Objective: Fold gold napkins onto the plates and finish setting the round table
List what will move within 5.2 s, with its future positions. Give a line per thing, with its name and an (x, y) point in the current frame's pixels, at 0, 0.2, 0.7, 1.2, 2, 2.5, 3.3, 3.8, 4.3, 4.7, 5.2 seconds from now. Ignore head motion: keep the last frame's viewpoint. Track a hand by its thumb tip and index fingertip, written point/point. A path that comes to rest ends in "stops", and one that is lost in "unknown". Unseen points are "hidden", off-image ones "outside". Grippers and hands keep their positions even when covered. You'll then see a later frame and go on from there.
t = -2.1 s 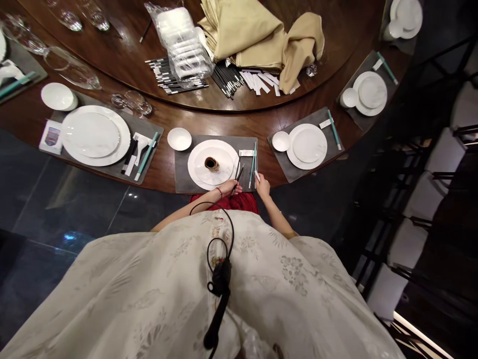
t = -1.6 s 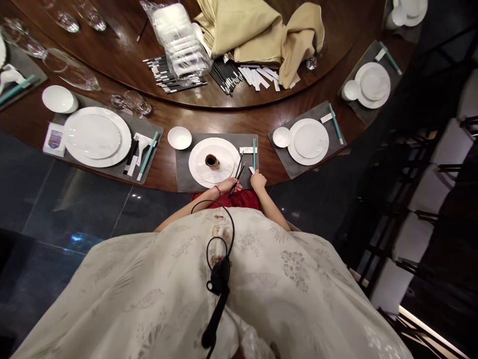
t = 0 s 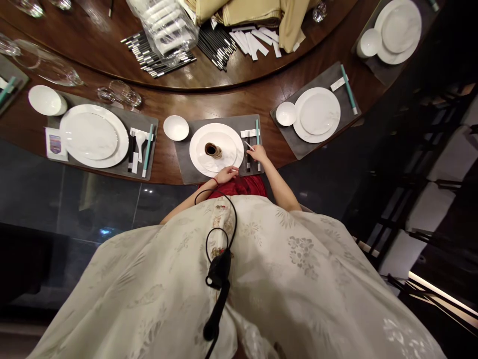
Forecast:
narrow white paper packet: (247, 144) (246, 144) (248, 145) (258, 150) (256, 153) (255, 155) stops
white ceramic spoon: hidden hidden hidden hidden hidden hidden hidden outside outside (255, 130) (253, 140)

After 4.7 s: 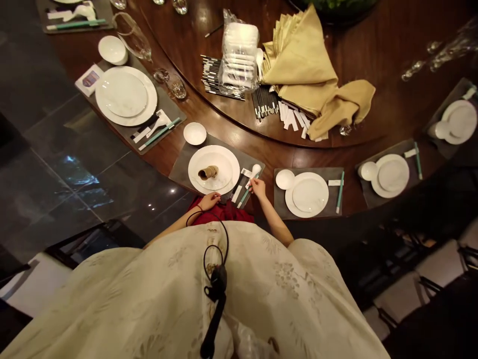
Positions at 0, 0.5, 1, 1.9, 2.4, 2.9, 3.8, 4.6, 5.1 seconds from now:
white wipe packet with purple print: hidden hidden hidden hidden hidden (232, 81) (144, 141) (178, 165) (183, 168)
left hand: (221, 198)/(221, 197) (223, 198)/(222, 197) (211, 196)/(210, 196) (207, 197)/(206, 199) (204, 197)/(203, 199) (203, 196)/(202, 198) (146, 153)/(146, 146) (175, 169)/(179, 169) (185, 172)/(185, 178)
right hand: (250, 180)/(248, 185) (245, 187)/(243, 190) (239, 125)/(239, 126) unknown

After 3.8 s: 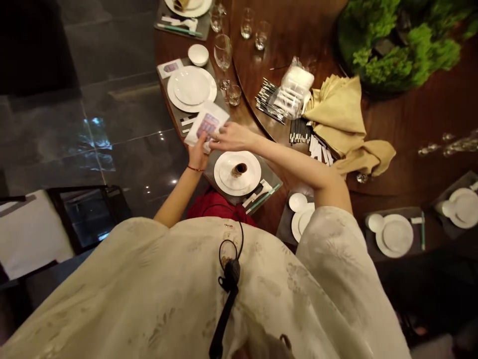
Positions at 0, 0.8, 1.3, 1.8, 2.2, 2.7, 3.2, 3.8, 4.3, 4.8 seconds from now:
white wipe packet with purple print: (208, 127) (210, 157) (213, 162) stops
tall rolled gold napkin: (240, 170) (242, 169) (243, 171) (230, 169) (206, 145) (179, 61) stops
left hand: (201, 137)/(201, 132) (207, 160)/(208, 161) (212, 166)/(209, 171) (234, 179)/(234, 164) (218, 143)/(219, 147) (188, 61)/(184, 64) unknown
right hand: (218, 143)/(215, 142) (237, 177)/(242, 165) (234, 172)/(239, 166) (230, 169)/(231, 167) (214, 156)/(215, 150) (238, 159)/(237, 153) (256, 178)/(257, 175) (261, 202)/(263, 202) (257, 206)/(257, 205) (270, 199)/(269, 199)

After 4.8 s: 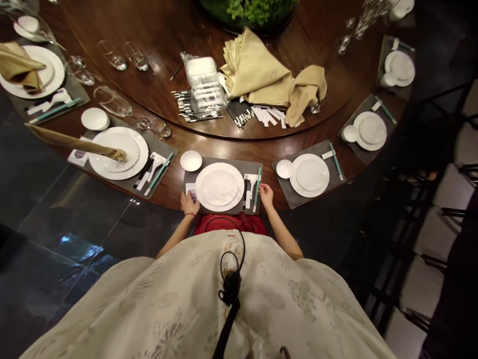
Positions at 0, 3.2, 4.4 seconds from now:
white wipe packet with purple print: (191, 191) (192, 215) hidden
gold satin napkin: (258, 68) (274, 178) (213, 191)
left hand: (198, 200)/(189, 190) (182, 202)/(187, 199) (168, 219)/(160, 221)
right hand: (261, 185)/(260, 185) (380, 209)/(347, 198) (209, 155)/(212, 155)

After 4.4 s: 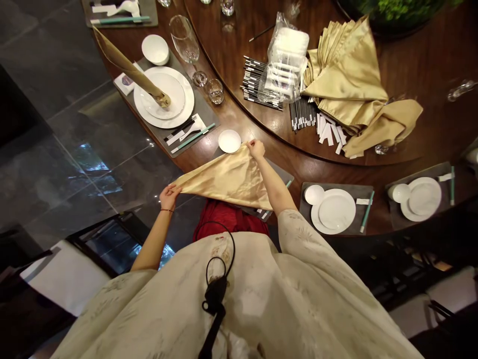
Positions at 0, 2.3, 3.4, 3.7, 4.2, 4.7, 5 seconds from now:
gold satin napkin: (232, 178) (238, 175) (243, 173) (242, 168) (242, 169) (240, 181) (240, 173)
left hand: (183, 187)/(175, 185) (241, 153)/(245, 148) (248, 157)/(250, 153) (215, 182)/(223, 178) (219, 172)/(223, 174) (216, 187)/(222, 187) (224, 174)/(225, 170)
right hand: (247, 144)/(249, 145) (243, 148)/(245, 151) (253, 143)/(252, 143) (249, 191)/(244, 189) (250, 187)/(244, 189) (250, 195)/(246, 195) (251, 177)/(251, 177)

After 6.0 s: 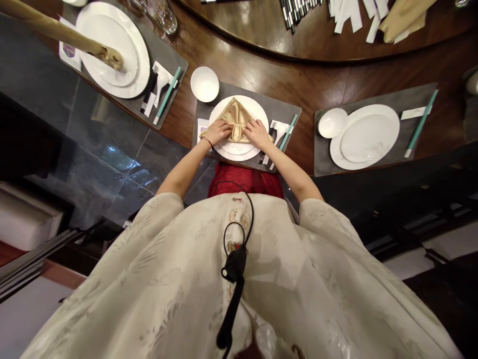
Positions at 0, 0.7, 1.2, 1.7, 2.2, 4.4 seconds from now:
gold satin napkin: (236, 122) (238, 128) (245, 121) (239, 124) (245, 127) (239, 127)
left hand: (230, 134)/(233, 133) (241, 134)/(243, 129) unknown
right hand: (244, 133)/(242, 134) (236, 153)/(235, 154) (254, 140)/(253, 138) (254, 139)/(252, 140) (240, 130)/(245, 129) (231, 137)/(234, 132)

